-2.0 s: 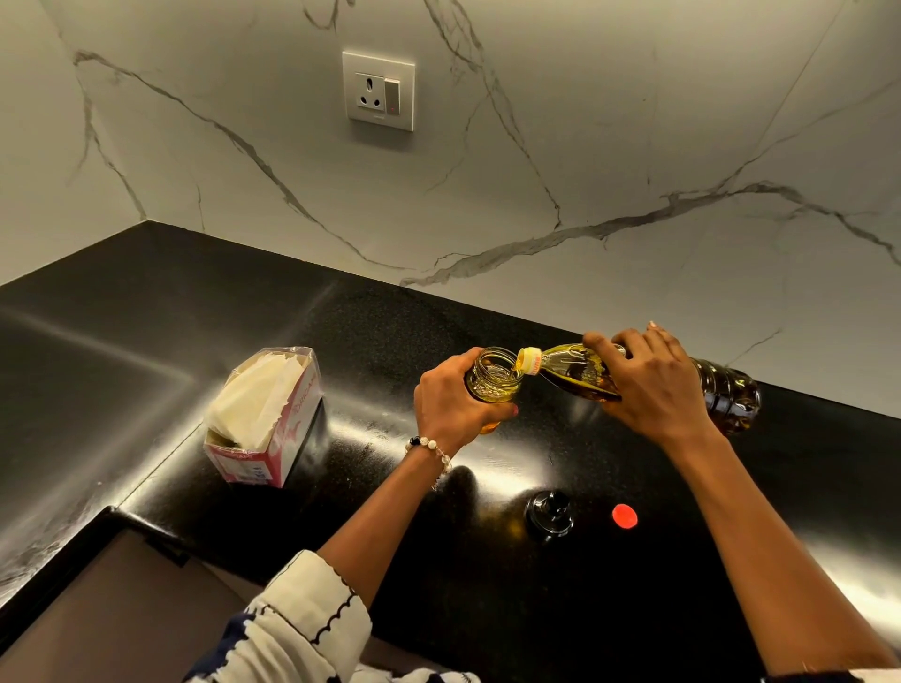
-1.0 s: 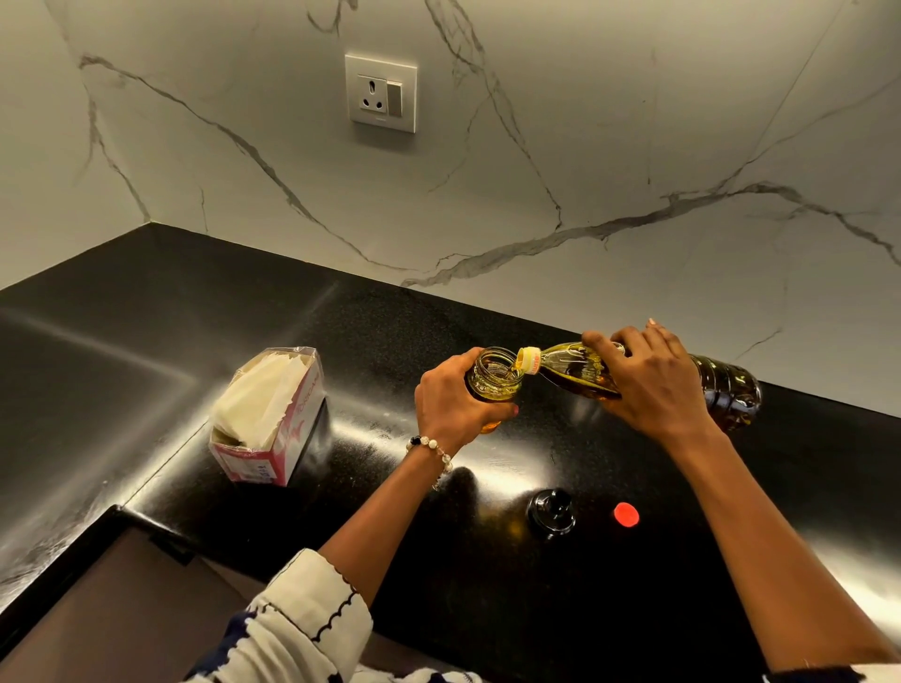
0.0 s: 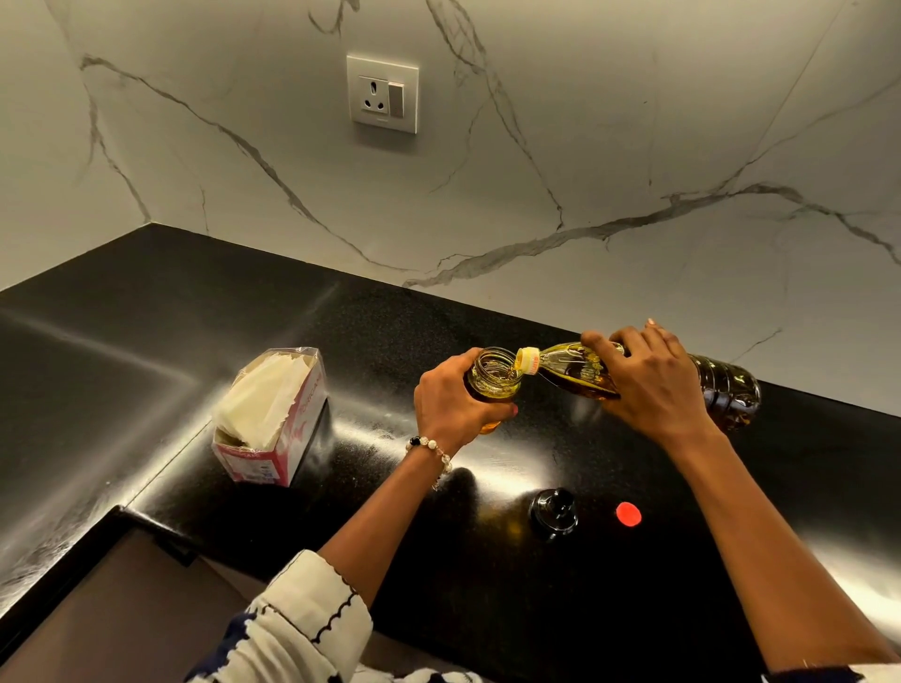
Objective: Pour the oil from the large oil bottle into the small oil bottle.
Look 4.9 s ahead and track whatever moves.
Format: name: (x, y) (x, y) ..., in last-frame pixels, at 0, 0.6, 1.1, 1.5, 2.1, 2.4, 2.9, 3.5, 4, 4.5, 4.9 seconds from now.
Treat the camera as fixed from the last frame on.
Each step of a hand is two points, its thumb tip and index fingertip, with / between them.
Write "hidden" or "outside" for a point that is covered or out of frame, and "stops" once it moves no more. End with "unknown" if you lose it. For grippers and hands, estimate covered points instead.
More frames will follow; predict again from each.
large plastic oil bottle: (639, 377) (636, 379) (637, 379) (636, 379) (635, 378) (634, 378) (632, 377) (629, 377) (626, 381) (605, 391) (592, 394)
right hand: (602, 403)/(593, 330) (600, 404)/(590, 331) (601, 406)/(589, 330) (601, 404)/(588, 331) (600, 405)/(589, 330) (598, 404)/(587, 331) (597, 402)/(585, 330) (595, 403)/(584, 330) (592, 404)/(580, 332) (568, 418)/(574, 343) (559, 421)/(577, 348)

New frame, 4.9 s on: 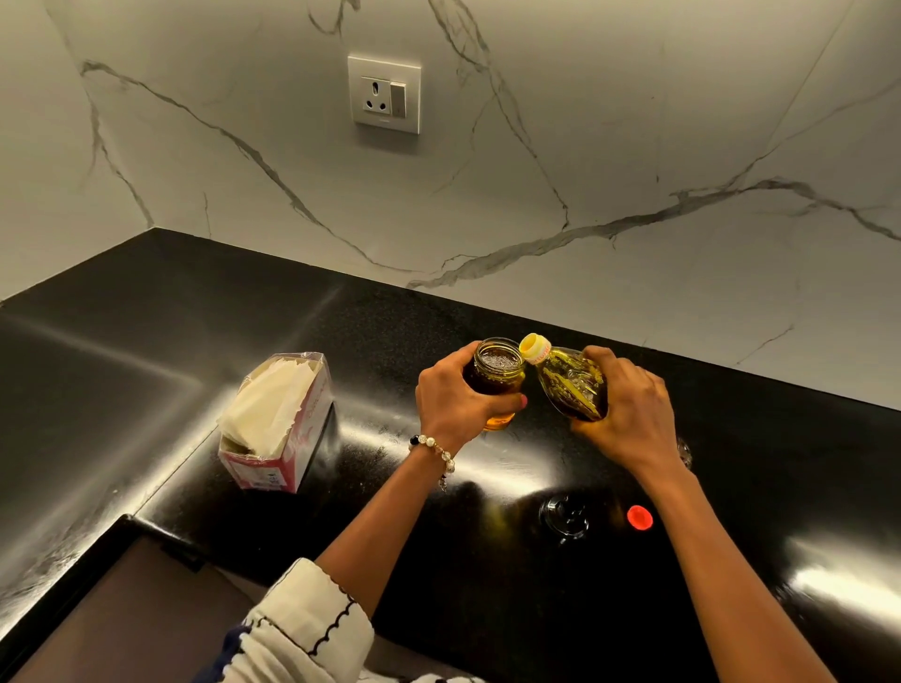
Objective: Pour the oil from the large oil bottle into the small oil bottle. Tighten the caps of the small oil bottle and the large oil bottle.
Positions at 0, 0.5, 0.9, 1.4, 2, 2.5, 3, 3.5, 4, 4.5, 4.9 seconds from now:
large plastic oil bottle: (602, 397) (638, 382) (648, 407) (641, 405) (633, 407) stops
small glass oil bottle: (496, 379) (494, 384) (491, 401) (485, 421) (484, 435) (483, 434) (484, 433) (482, 436) stops
black dispenser cap: (566, 517) (566, 517) (566, 517) (566, 517) (566, 517) (566, 517) (556, 484) (513, 400) (488, 411) stops
left hand: (531, 394)/(494, 347) (527, 397)/(490, 351) (523, 420)/(489, 372) (512, 444)/(482, 393) (507, 460)/(479, 408) (506, 456)/(475, 407) (498, 453)/(471, 405) (502, 441)/(476, 400) (505, 447)/(480, 404) stops
right hand: (568, 425)/(586, 350) (600, 379)/(665, 335) (608, 396)/(681, 372) (592, 403)/(672, 381) (591, 436)/(661, 417) (543, 508)/(595, 493) (527, 474)/(548, 476) (485, 407)/(505, 400) (474, 433)/(484, 393) (484, 433)/(493, 364) (468, 426)/(505, 359)

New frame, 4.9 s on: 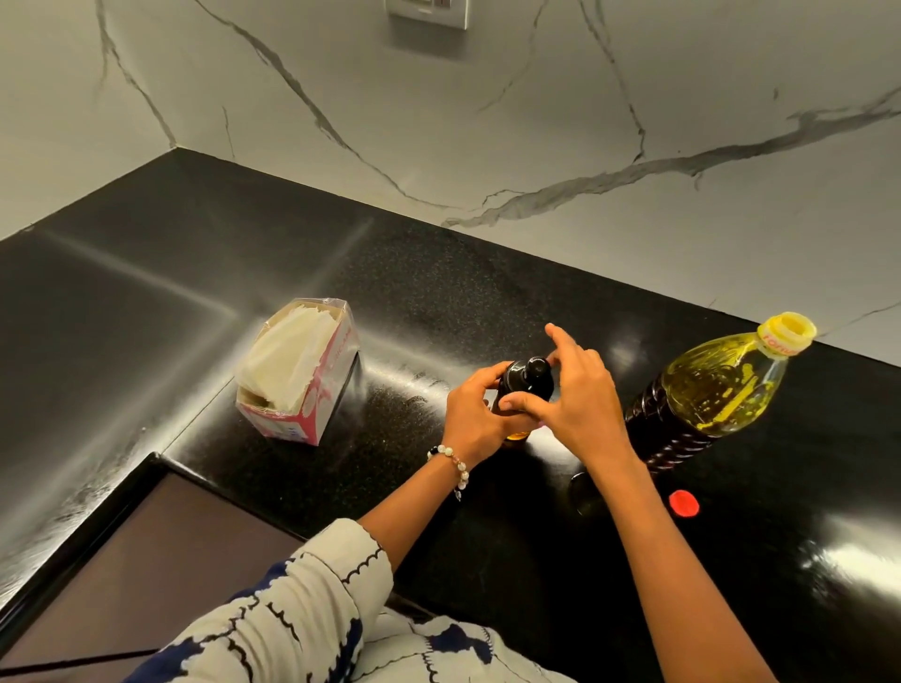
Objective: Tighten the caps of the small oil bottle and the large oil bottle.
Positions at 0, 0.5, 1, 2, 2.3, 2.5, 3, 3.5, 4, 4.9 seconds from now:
right hand: (501, 395)/(550, 322) (498, 395)/(552, 320) (513, 409)/(529, 316) (529, 400)/(528, 313) (526, 406)/(523, 318) (519, 404)/(526, 317) (529, 409)/(516, 315) (527, 403)/(518, 313) (520, 400)/(516, 345) (518, 403)/(520, 322)

